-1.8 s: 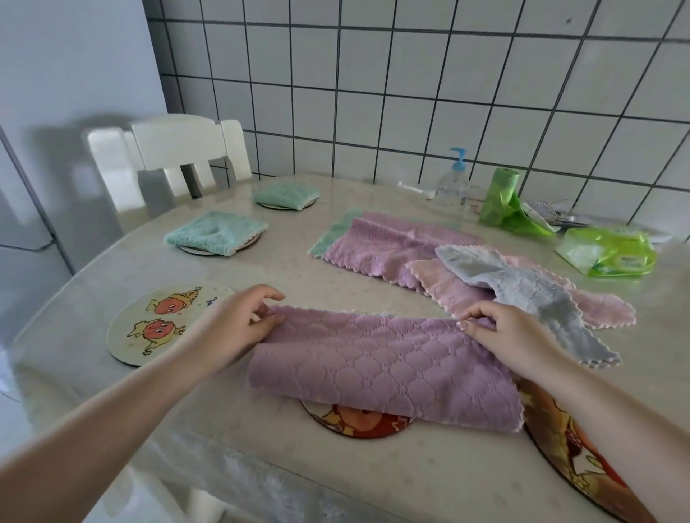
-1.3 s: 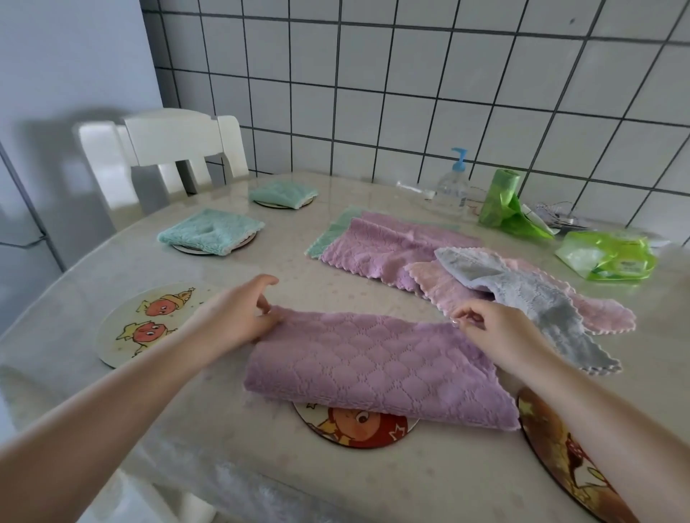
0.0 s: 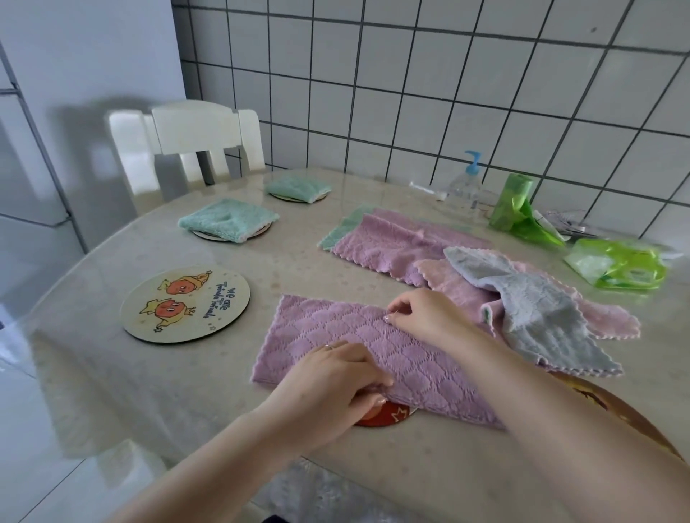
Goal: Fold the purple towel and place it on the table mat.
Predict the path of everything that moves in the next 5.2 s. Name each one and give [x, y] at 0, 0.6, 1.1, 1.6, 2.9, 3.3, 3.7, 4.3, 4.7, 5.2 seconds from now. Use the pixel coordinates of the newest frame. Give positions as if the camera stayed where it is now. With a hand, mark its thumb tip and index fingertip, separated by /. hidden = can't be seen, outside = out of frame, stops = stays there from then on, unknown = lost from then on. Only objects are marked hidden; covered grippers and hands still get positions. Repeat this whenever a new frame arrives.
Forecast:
purple towel: [383, 356] [401, 351] [380, 363] [379, 378] [374, 350] [371, 322] [373, 332] [366, 333] [372, 336] [377, 328]
left hand: [385, 393]/[398, 380] [332, 329]/[342, 333] [340, 325]/[342, 292] [329, 340]/[351, 341] [319, 360]/[331, 356] [332, 319]/[320, 257] [335, 316]/[334, 282] [360, 326]/[361, 293] [348, 326]/[329, 273] [325, 318]/[340, 292]
right hand: [386, 315]/[384, 314] [409, 295]/[396, 278] [406, 330]/[392, 303] [419, 350]/[391, 341] [433, 359]/[429, 376] [409, 313]/[409, 319] [404, 312]/[416, 288] [363, 331]/[372, 297] [400, 338]/[413, 299] [404, 332]/[402, 300]

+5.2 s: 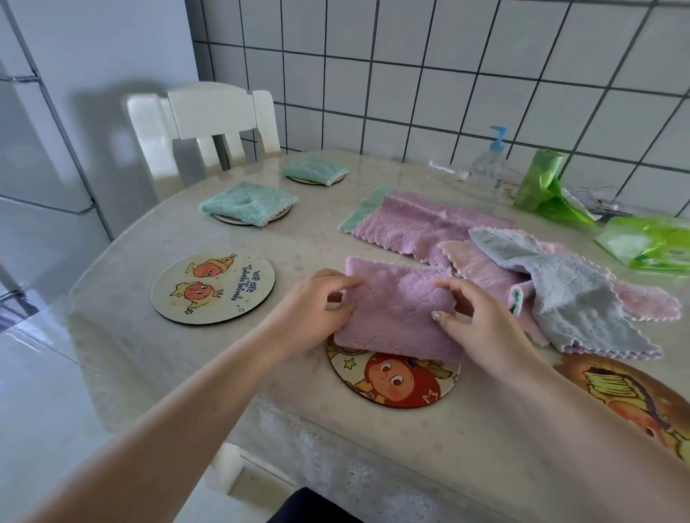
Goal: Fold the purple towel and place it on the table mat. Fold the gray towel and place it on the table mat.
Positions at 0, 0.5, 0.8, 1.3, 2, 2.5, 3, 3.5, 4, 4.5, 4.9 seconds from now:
purple towel: [399, 310] [220, 260] [176, 261] [176, 274] [231, 268] stops
gray towel with purple underside: [565, 290] [565, 290] [565, 290] [565, 290] [565, 290] [566, 272] [548, 267] [587, 294] [582, 199] [478, 176] [487, 135]
left hand: [352, 299]/[366, 273] [200, 247]/[236, 224] [170, 249]/[203, 231] [200, 253]/[217, 238] [307, 270]/[317, 243] [499, 276]/[504, 267] [604, 314]/[623, 309] [572, 259]/[576, 245] [505, 109]/[488, 113] [401, 56]/[392, 61] [371, 30]/[377, 33]
right hand: [433, 312]/[430, 280] [283, 286]/[281, 248] [227, 297]/[226, 280] [222, 292]/[230, 250] [318, 292]/[332, 253] [542, 305]/[556, 274] [603, 333]/[594, 328] [646, 280]/[629, 259] outside/[688, 121] [656, 73]/[629, 78] [654, 80]/[651, 104]

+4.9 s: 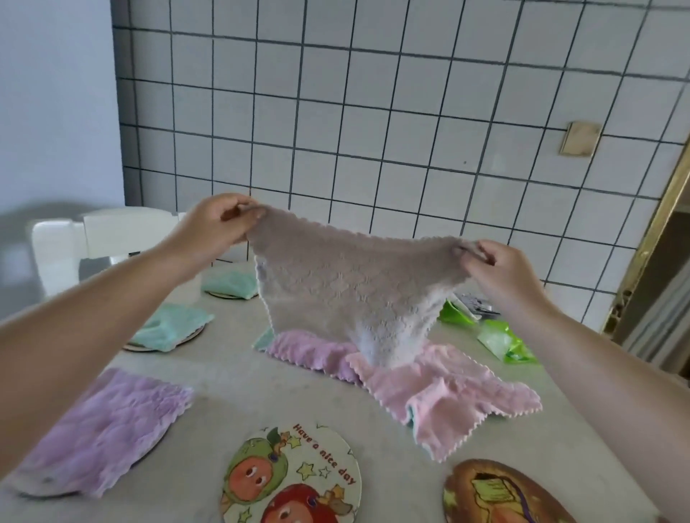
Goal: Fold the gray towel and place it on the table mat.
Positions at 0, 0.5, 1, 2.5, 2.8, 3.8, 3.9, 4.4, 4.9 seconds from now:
gray towel with purple underside: [356, 286] [330, 492] outside [329, 499] [327, 499] [334, 509] [335, 509] [327, 504] [322, 521]
left hand: [264, 210]/[269, 213] [202, 429]/[214, 443] [212, 473]/[212, 474] [332, 498]/[333, 444] [277, 489]/[283, 424] outside outside [260, 470]/[271, 471] [296, 476]/[285, 412]
right hand: [456, 251]/[458, 266] [434, 448]/[425, 470] [446, 498]/[436, 501] [344, 518]/[345, 444] outside/[381, 460] [332, 446]/[346, 460] [332, 441]/[343, 452] [351, 424]/[325, 396] [359, 459]/[339, 405]

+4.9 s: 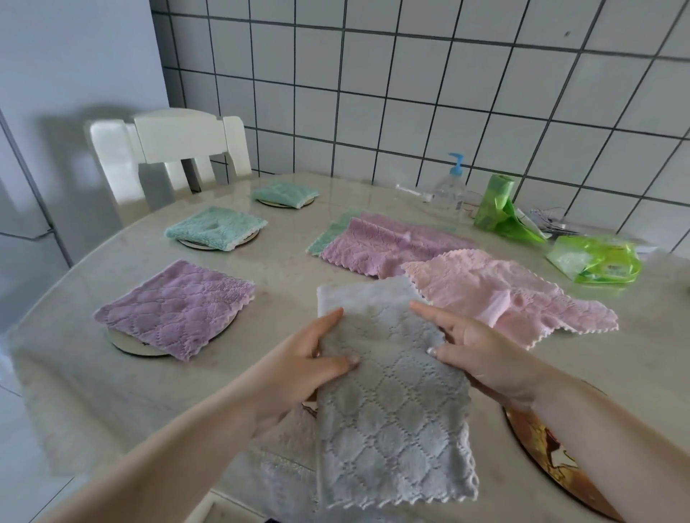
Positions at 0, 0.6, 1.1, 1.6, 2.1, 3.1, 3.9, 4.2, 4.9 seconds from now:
gray towel with purple underside: [392, 394] [396, 445] [394, 454] [400, 378] [377, 330] [372, 330] [374, 333] [377, 333] [364, 337]
left hand: [361, 356]/[347, 302] [335, 468]/[365, 430] [306, 465]/[340, 419] [348, 380]/[356, 373] [345, 329]/[296, 253] [333, 300]/[338, 281] [355, 338]/[348, 299] [331, 332]/[325, 293] [325, 316]/[340, 292]
right hand: [421, 350]/[401, 300] [461, 433]/[429, 401] [461, 459]/[433, 432] [452, 396]/[441, 410] [412, 325]/[414, 292] [408, 325]/[397, 300] [396, 344]/[400, 309] [415, 353]/[411, 321] [413, 353]/[404, 324]

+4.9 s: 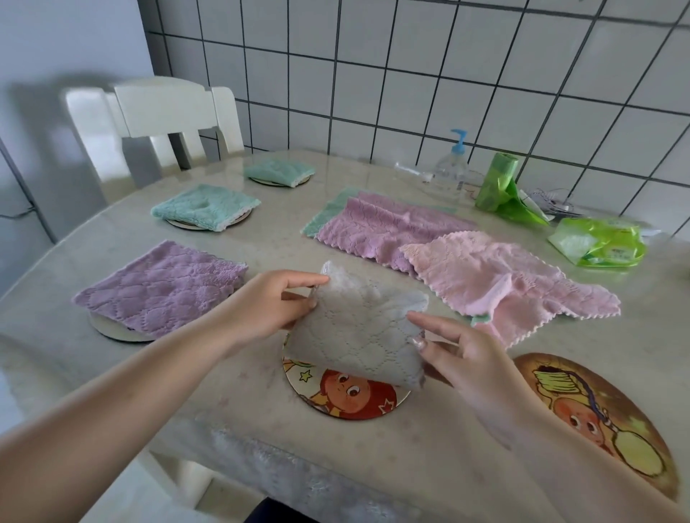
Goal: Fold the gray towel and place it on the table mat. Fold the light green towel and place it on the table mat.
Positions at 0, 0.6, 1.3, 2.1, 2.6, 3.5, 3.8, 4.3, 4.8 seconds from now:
gray towel with purple underside: [361, 327] [347, 351] [360, 370] [351, 343] stops
light green towel with pink underside: [505, 283] [505, 283] [505, 283] [501, 269] [546, 257] [565, 248] [608, 193] [596, 420] [565, 419]
left hand: [320, 300]/[336, 275] [307, 320]/[325, 293] [392, 314]/[404, 295] [438, 303]/[464, 310] [449, 225]/[479, 192] [495, 75]/[518, 79] [527, 80]/[555, 66] [519, 398]/[522, 408] [474, 355]/[469, 355]
right hand: [412, 340]/[402, 309] [404, 374]/[394, 339] [426, 364]/[426, 322] [529, 308]/[530, 274] [653, 266]/[654, 220] outside outside outside outside

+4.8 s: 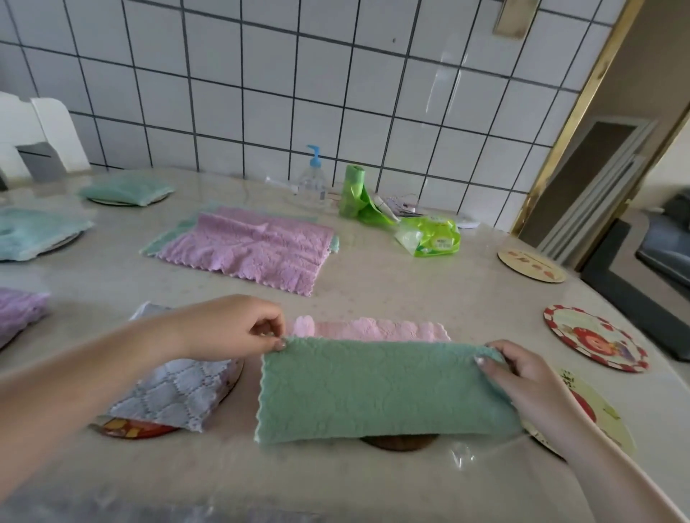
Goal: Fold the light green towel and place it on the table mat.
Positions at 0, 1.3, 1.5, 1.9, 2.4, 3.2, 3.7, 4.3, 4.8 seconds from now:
light green towel with pink underside: [383, 386] [359, 358] [356, 357] [369, 359] [362, 352] [393, 338] [363, 353] [355, 381] [351, 407]
left hand: [288, 345]/[281, 345] [356, 343]/[357, 319] [349, 364]/[339, 318] [346, 363]/[330, 316] [381, 386]/[386, 381] [345, 336]/[353, 327] [329, 323]/[327, 279] [309, 364]/[325, 347] [284, 414]/[325, 394]
right hand: [474, 356]/[471, 368] [361, 344]/[358, 315] [365, 353]/[372, 317] [411, 353]/[421, 321] [362, 319]/[355, 314] [391, 274]/[389, 273] [393, 315]/[374, 274] [414, 378]/[394, 347] [432, 426]/[395, 420]

